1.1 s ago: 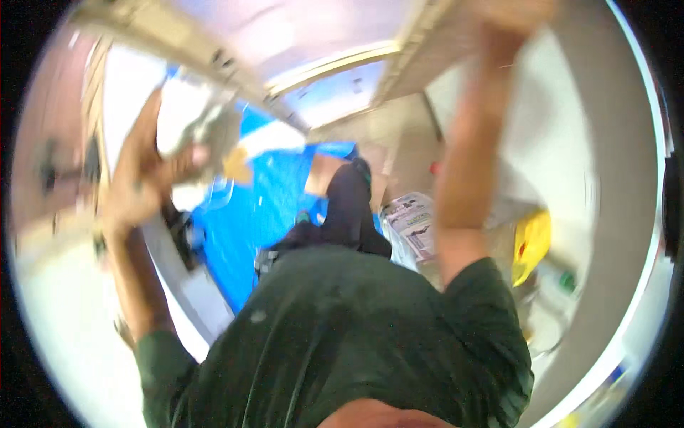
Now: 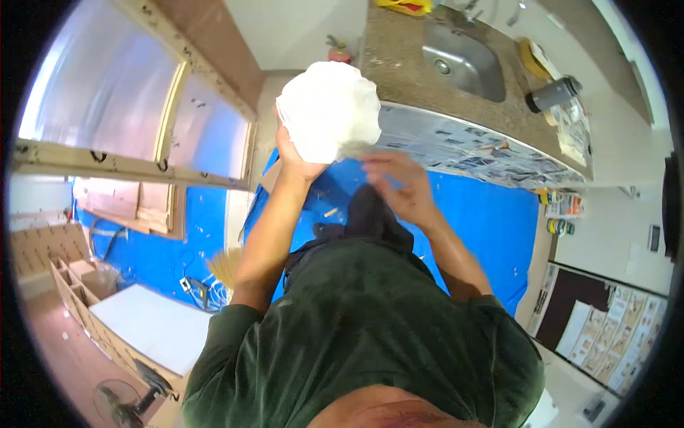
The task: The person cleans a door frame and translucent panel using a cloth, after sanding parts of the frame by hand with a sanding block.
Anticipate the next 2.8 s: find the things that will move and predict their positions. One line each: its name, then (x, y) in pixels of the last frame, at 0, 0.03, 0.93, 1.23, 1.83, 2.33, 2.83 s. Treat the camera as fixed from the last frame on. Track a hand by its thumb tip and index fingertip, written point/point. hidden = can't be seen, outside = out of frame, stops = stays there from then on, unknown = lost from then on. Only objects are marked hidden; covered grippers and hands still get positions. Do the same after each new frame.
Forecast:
white cloth: (327, 111) (339, 111) (518, 176) (520, 187) (526, 153) (553, 219) (536, 341)
left hand: (281, 101)/(323, 81) (289, 98)/(334, 79) (511, 202)/(520, 183) (493, 165)/(490, 161) (535, 147)/(531, 139) (562, 220)/(553, 230) (549, 339)/(533, 350)
right hand: (371, 182)/(366, 168) (391, 170)/(387, 154) (523, 176)/(515, 164) (526, 188)/(519, 185) (538, 147)/(528, 139) (573, 204)/(576, 208) (535, 312)/(526, 314)

